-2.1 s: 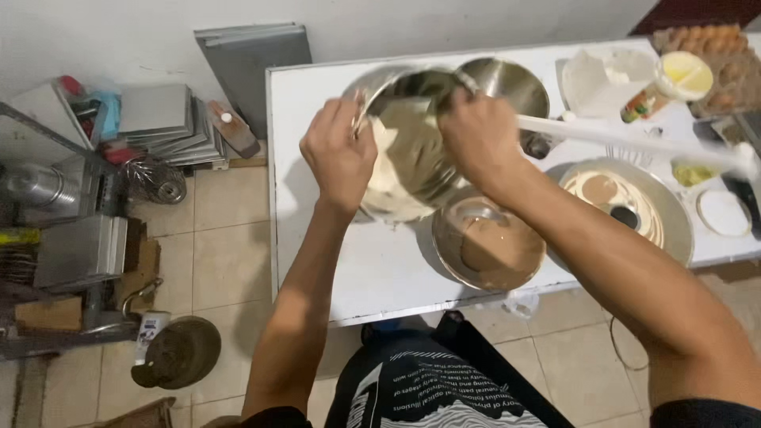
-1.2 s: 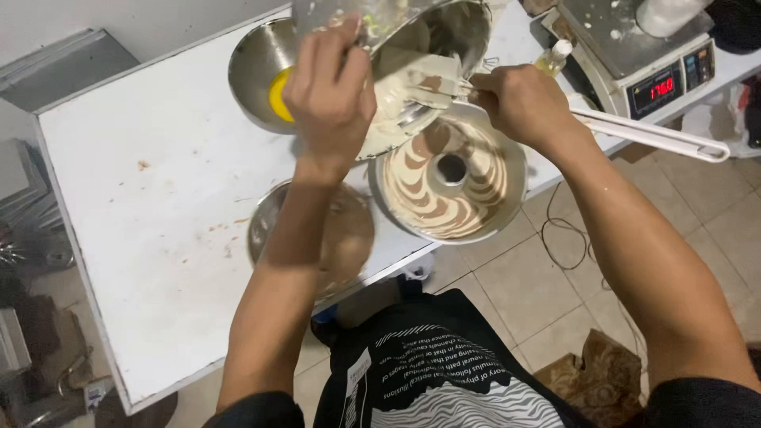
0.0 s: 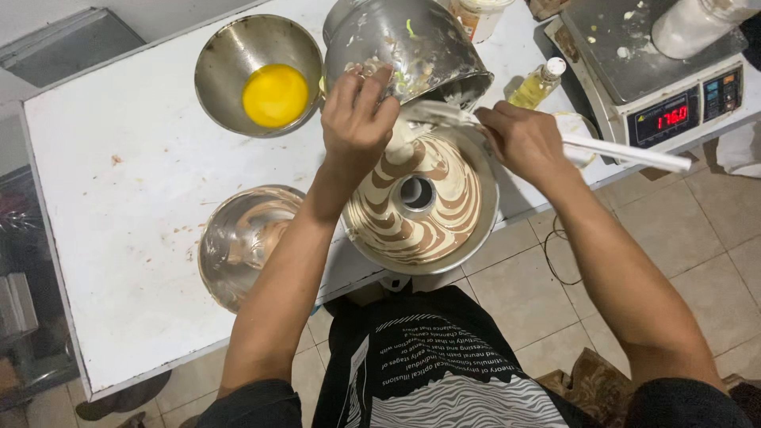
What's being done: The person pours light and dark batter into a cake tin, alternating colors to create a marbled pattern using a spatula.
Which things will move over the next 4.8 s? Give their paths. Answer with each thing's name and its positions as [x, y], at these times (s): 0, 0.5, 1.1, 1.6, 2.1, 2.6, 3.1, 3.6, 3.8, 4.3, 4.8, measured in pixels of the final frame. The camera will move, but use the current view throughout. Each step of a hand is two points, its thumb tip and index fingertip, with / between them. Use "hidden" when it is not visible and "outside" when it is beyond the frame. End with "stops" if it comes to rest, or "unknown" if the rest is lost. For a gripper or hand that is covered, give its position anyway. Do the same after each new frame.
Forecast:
large steel bowl of light batter: [404, 59] [405, 58] [380, 50] [280, 92] [105, 205] stops
small steel bowl of dark batter: [256, 248] [256, 248] [256, 248] [256, 248] [256, 248] [262, 246] [259, 180] [387, 80] [393, 83] [407, 88] [404, 93]
long white spatula: [547, 137] [549, 134] [538, 159] [535, 175] [529, 192] [525, 197] [496, 168] [586, 26] [605, 53] [557, 137] [548, 157]
left hand: [379, 82]/[380, 111] [369, 71]/[377, 97] [334, 79]/[339, 71] [175, 91]/[181, 79] [54, 278]/[55, 271] [243, 301]/[243, 304] [215, 228]/[212, 230] [320, 104]/[318, 85] [328, 99]/[332, 76] [358, 104]/[349, 121] [334, 97]/[343, 119]
right hand: [479, 122]/[481, 125] [483, 140]/[472, 135] [480, 151]/[476, 145] [482, 158]/[478, 152] [473, 167]/[471, 163] [477, 176]/[477, 164] [448, 160]/[440, 144] [449, 83]/[424, 71] [508, 62]/[496, 51] [495, 125]/[489, 123] [489, 146]/[480, 145]

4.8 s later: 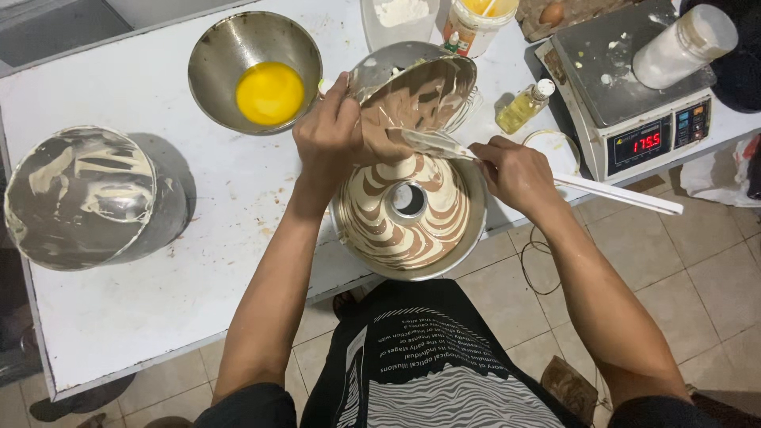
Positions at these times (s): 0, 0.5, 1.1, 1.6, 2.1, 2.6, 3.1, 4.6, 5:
large steel bowl of light batter: [90, 199] [90, 199] [90, 199] [90, 199] [69, 187] [233, 111] [340, 48] [385, 67] [392, 55]
small steel bowl of dark batter: [408, 102] [365, 86] [263, 113] [227, 277] [225, 266] stops
long white spatula: [537, 174] [542, 185] [532, 189] [518, 202] [528, 208] [451, 100] [503, 108] [526, 74] [508, 160]
left hand: [338, 101]/[345, 123] [294, 101]/[299, 94] [205, 184]/[193, 172] [223, 333]/[220, 333] [53, 242]/[46, 253] [167, 120]/[150, 85] [264, 65]/[280, 72] [315, 64]/[322, 65] [328, 50]/[335, 77]
right hand: [482, 159]/[474, 157] [496, 167]/[489, 162] [481, 175]/[470, 166] [476, 179]/[469, 166] [482, 183]/[482, 171] [357, 76]/[326, 29] [414, 101]/[409, 97] [430, 73]/[417, 55] [445, 111]/[433, 113]

